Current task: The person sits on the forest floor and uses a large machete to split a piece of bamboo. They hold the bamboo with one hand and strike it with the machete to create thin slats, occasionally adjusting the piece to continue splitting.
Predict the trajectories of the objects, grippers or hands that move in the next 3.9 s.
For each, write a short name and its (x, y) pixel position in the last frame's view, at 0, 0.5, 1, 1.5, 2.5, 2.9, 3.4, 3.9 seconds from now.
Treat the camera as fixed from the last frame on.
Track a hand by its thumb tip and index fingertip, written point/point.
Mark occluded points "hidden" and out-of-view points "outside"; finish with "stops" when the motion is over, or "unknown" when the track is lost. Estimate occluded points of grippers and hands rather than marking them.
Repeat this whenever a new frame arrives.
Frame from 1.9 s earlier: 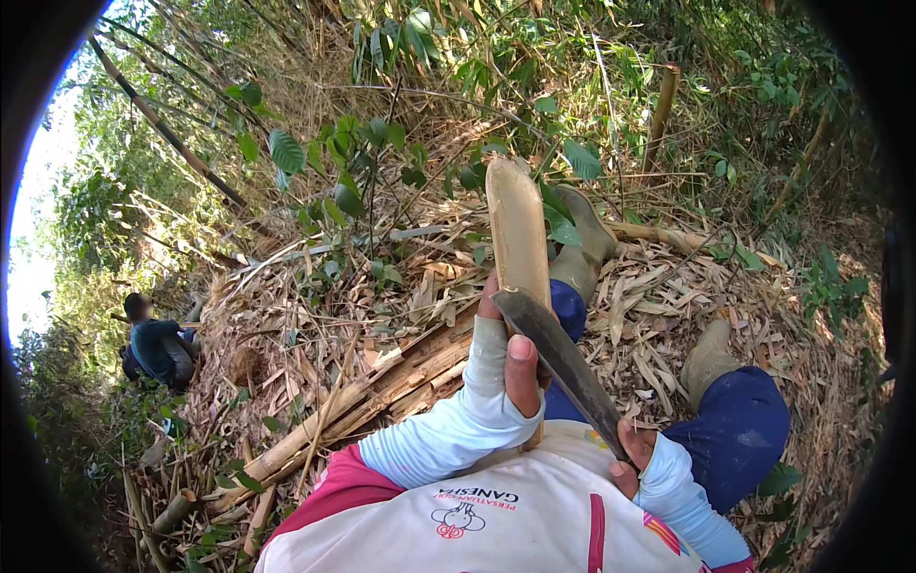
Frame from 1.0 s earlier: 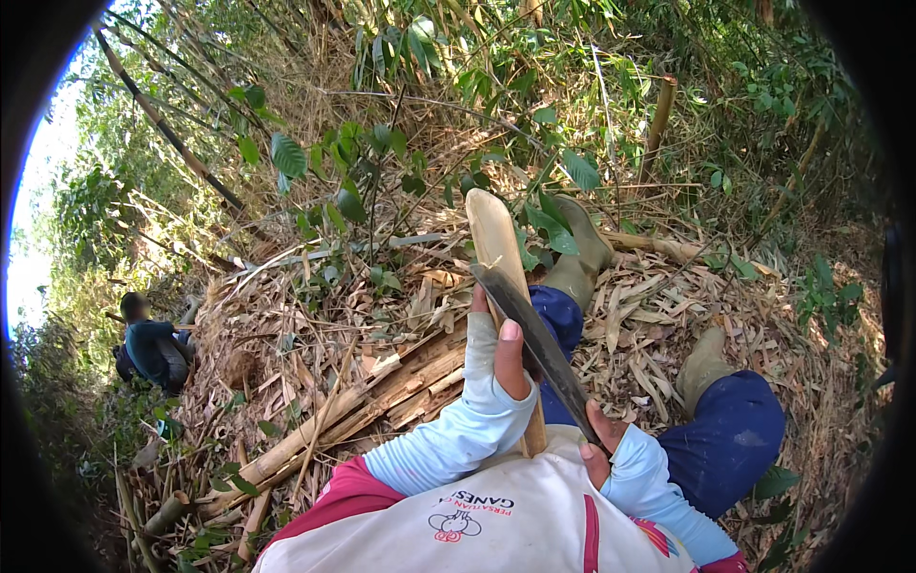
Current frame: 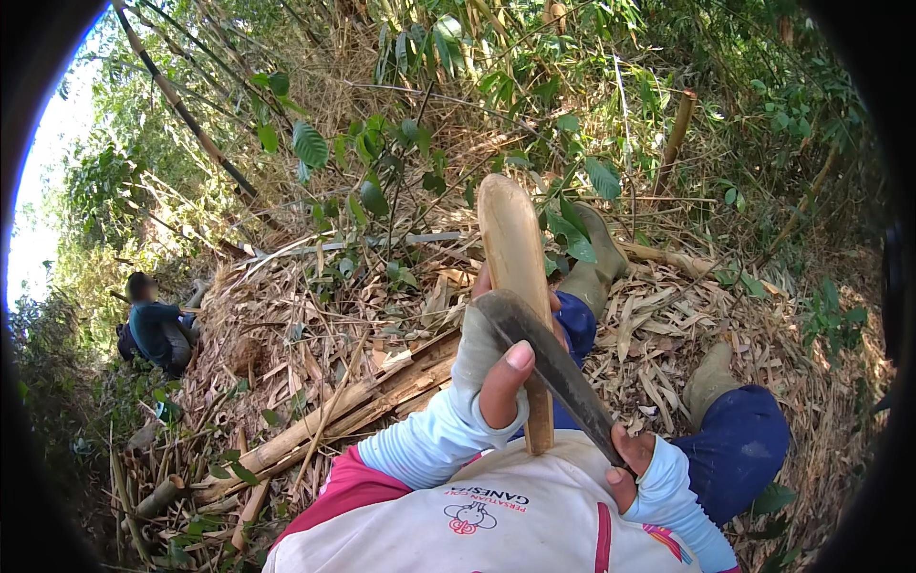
carved bamboo scoop: (525, 298) (532, 303) (526, 307) (528, 306) (523, 317) (520, 321) (579, 317) (675, 364)
machete with wooden handle: (565, 380) (569, 380) (563, 374) (559, 363) (624, 320) (574, 350) (608, 349) (624, 388)
left hand: (530, 349)/(511, 259) (532, 345)/(523, 297) (528, 334)/(519, 285) (528, 332)/(508, 274) (479, 354)/(513, 267) (478, 367)/(509, 267) (603, 410)/(589, 311) (664, 430)/(674, 344)
right hand: (609, 475)/(616, 427) (609, 475)/(617, 422) (593, 471)/(607, 415) (585, 460)/(598, 403) (636, 450)/(640, 380) (612, 466)/(614, 403) (636, 453)/(653, 393) (691, 438)/(684, 409)

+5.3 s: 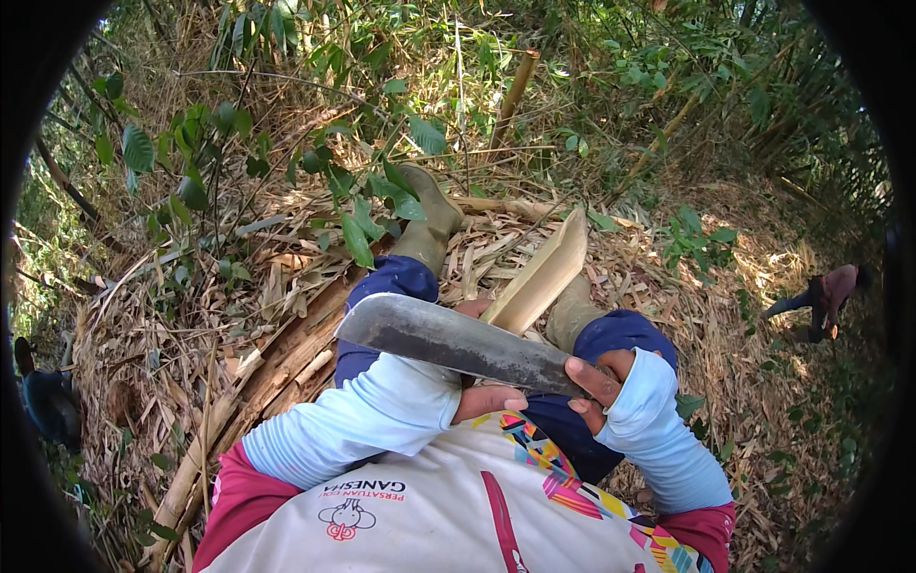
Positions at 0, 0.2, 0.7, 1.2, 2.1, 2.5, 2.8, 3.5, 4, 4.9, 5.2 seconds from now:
carved bamboo scoop: (511, 315) (515, 317) (510, 321) (489, 315) (477, 329) (486, 318) (492, 323) (480, 327) (476, 329) stops
machete with wooden handle: (494, 354) (502, 355) (540, 324) (627, 255) (513, 378) (532, 360) (553, 335) (614, 280) (523, 378) (637, 261) (534, 381)
left hand: (522, 403)/(520, 338) (522, 404)/(521, 344) (522, 393)/(513, 315) (515, 389)/(498, 306) (486, 363)/(486, 317) (489, 372)/(486, 328) (486, 389)/(495, 356) (486, 392)/(485, 322) (479, 350)/(486, 318) (490, 397)/(492, 330) (487, 373)/(485, 328)
right hand: (575, 395)/(565, 361) (586, 393)/(575, 359) (612, 375)/(607, 335) (653, 350)/(669, 301) (588, 408)/(573, 375) (607, 392)/(592, 357) (627, 378)/(618, 337) (647, 369)/(662, 321) (601, 411)/(586, 376) (662, 350)/(672, 306) (610, 417)/(598, 380)

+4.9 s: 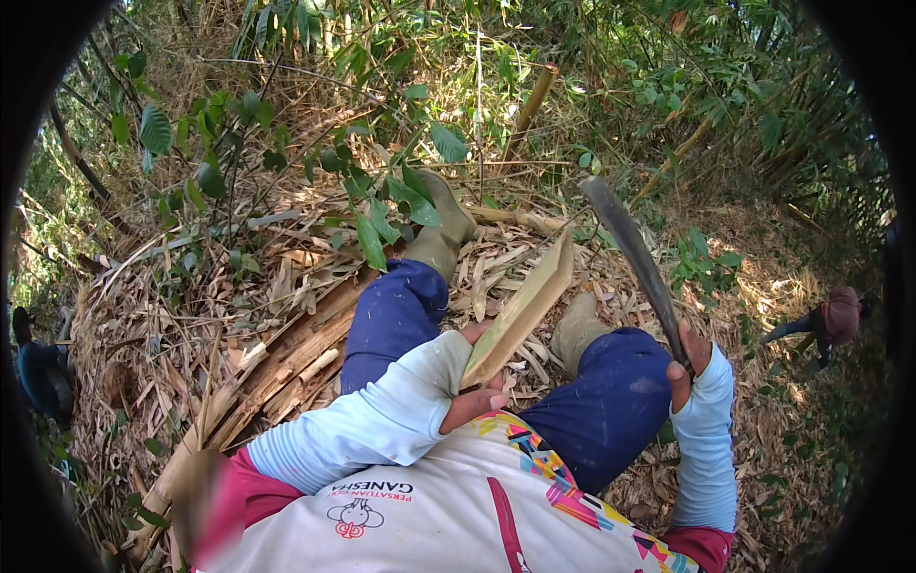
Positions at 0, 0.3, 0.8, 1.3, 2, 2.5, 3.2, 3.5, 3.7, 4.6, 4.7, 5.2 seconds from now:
carved bamboo scoop: (497, 341) (492, 339) (502, 338) (491, 323) (491, 333) (476, 333) (476, 326) (461, 317) (438, 304) (414, 232) (426, 235) (454, 243)
machete with wooden handle: (648, 278) (544, 389) (570, 352) (608, 310) (569, 339) (593, 321) (592, 313) (654, 272) (636, 267) (536, 265) (561, 269) (620, 281)
left hand: (504, 402)/(508, 337) (502, 378)/(501, 335) (506, 398)/(516, 345) (502, 373)/(494, 327) (500, 378)/(498, 333) (476, 362)/(484, 335) (471, 361)/(478, 331) (454, 347)/(465, 319) (431, 324)/(446, 294) (418, 232)/(431, 212) (428, 231)/(435, 204) (445, 241)/(446, 226)
right hand: (668, 365)/(680, 323) (615, 428)/(607, 391) (639, 403)/(638, 360) (646, 388)/(661, 340) (634, 396)/(636, 351) (640, 394)/(652, 347) (645, 389)/(655, 338) (671, 349)/(669, 318) (655, 358)/(658, 323) (502, 372)/(530, 312) (518, 362)/(544, 304) (585, 334)/(598, 282)

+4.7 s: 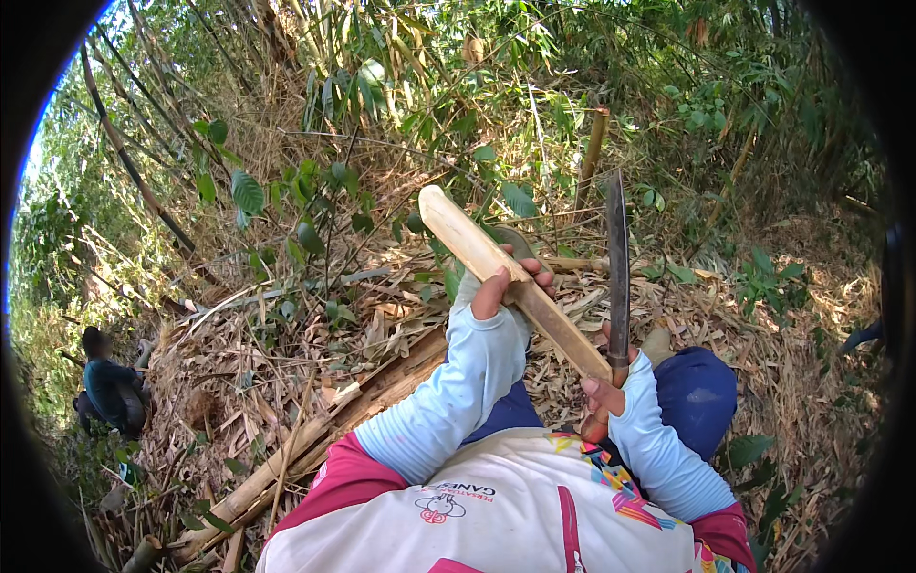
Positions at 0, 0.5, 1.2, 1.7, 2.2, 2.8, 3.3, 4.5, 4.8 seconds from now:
carved bamboo scoop: (502, 275) (525, 281) (538, 265) (508, 253) (515, 282) (511, 286) (516, 302) (531, 305) (532, 307)
machete with wooden handle: (618, 298) (674, 302) (649, 302) (640, 293) (624, 330) (638, 317) (633, 351) (676, 330) (682, 314)
left hand: (503, 271)/(508, 251) (516, 279)/(518, 269) (569, 279)/(539, 240) (513, 277)/(518, 246) (523, 304)/(537, 280) (516, 327)/(529, 291) (517, 341)/(527, 324) (528, 348)/(547, 322) (528, 356)/(547, 332)
right hand: (585, 382)/(608, 332) (641, 351)/(653, 307) (623, 367)/(633, 322) (684, 346)/(687, 302) (692, 369)/(691, 322) (724, 342)/(716, 293) (720, 367)/(708, 324) (774, 345)/(757, 301) (778, 334)/(762, 289)

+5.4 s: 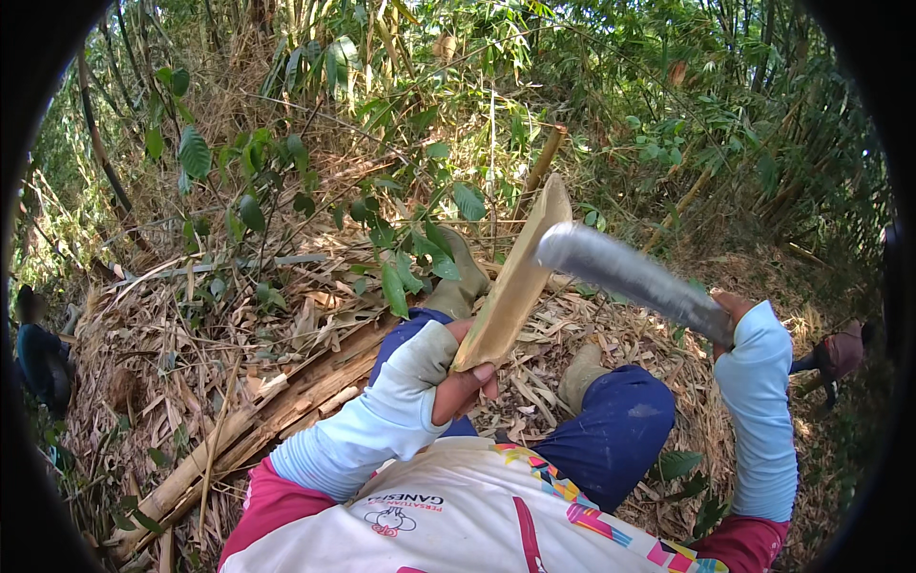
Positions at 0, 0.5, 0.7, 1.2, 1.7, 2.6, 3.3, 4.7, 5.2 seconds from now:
carved bamboo scoop: (497, 322) (484, 319) (483, 322) (493, 310) (488, 313) (503, 319) (494, 325) (485, 312) (483, 308)
machete with wooden handle: (658, 286) (624, 302) (523, 373) (438, 387) (349, 396) (424, 415) stops
left hand: (487, 367)/(506, 335) (478, 366)/(496, 341) (490, 367)/(504, 336) (480, 349)/(500, 317) (465, 310)/(506, 300) (508, 346)/(505, 316) (489, 340)/(493, 321) (477, 318)/(484, 318) (480, 312)/(487, 301)
right hand: (722, 351)/(722, 306) (649, 366)/(654, 331) (553, 397)/(548, 369) (442, 420)/(436, 410) (428, 416)/(427, 401) (505, 317)/(514, 325) (536, 309)/(536, 287) (506, 345)/(494, 305) (506, 346)/(494, 311)

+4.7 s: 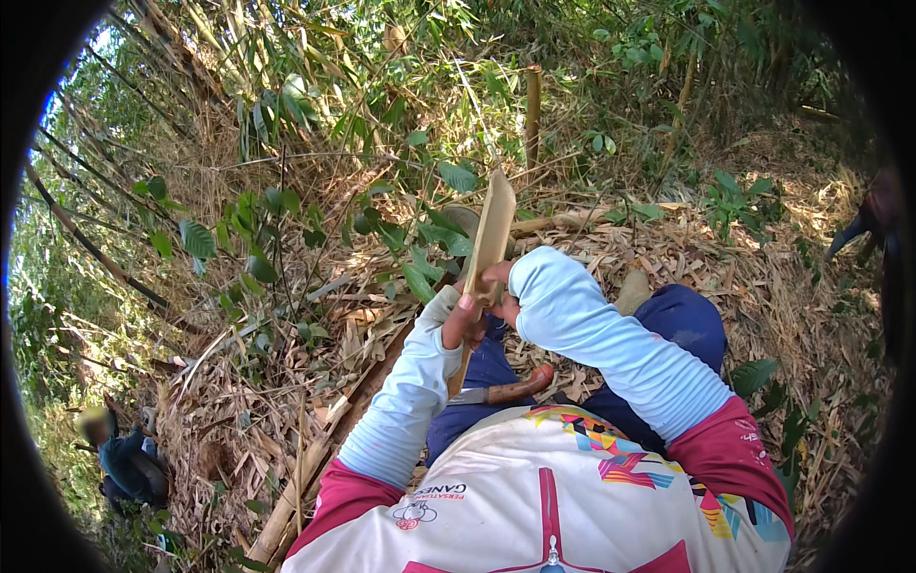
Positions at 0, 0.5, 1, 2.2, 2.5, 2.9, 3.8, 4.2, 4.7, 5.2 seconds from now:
carved bamboo scoop: (477, 284) (474, 280) (476, 280) (501, 284) (492, 286) (487, 269) (543, 229) (570, 212) (548, 220) (545, 227)
left hand: (466, 293)/(482, 289) (468, 286)/(480, 271) (472, 293)/(483, 279) (471, 288)/(501, 300) (463, 287)/(500, 307) (462, 280)/(491, 287) (526, 246)/(547, 249) (557, 224)/(575, 234) (537, 229)/(553, 234) (538, 251)/(546, 233)
right hand: (510, 309)/(486, 273) (515, 309)/(492, 278) (519, 279)/(512, 266) (511, 208)/(534, 275) (489, 243)/(513, 313) (497, 312)/(490, 311) (635, 186)/(642, 184) (649, 171)/(657, 170) (565, 235)/(559, 206) (564, 248)/(551, 234)

